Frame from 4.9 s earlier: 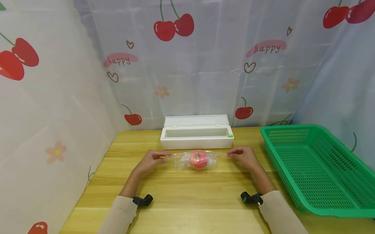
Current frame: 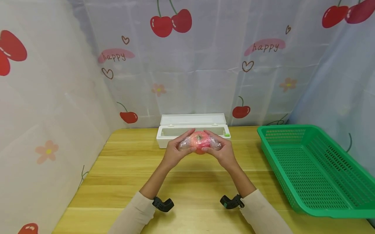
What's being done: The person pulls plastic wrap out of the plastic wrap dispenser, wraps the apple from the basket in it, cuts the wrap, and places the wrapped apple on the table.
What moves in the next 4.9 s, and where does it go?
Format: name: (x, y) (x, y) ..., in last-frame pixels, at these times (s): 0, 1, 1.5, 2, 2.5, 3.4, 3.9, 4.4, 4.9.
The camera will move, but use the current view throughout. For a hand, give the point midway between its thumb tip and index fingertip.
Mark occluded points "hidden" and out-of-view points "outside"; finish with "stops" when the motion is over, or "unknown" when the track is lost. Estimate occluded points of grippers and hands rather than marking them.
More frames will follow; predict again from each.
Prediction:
left hand: (196, 139) (195, 138) (194, 137) (190, 134) (191, 134) (188, 130) (185, 134) (191, 135) (191, 136)
right hand: (205, 140) (204, 139) (205, 139) (205, 138) (204, 138) (200, 141) stops

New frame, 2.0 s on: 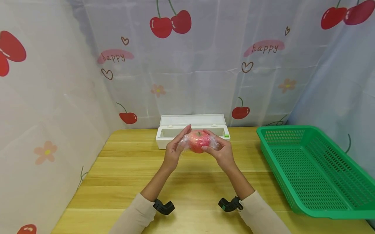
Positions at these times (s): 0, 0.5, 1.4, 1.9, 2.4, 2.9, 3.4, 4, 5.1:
right hand: (204, 139) (204, 139) (200, 142) (198, 144) (200, 141) (200, 143) (201, 140) (203, 138) (201, 140)

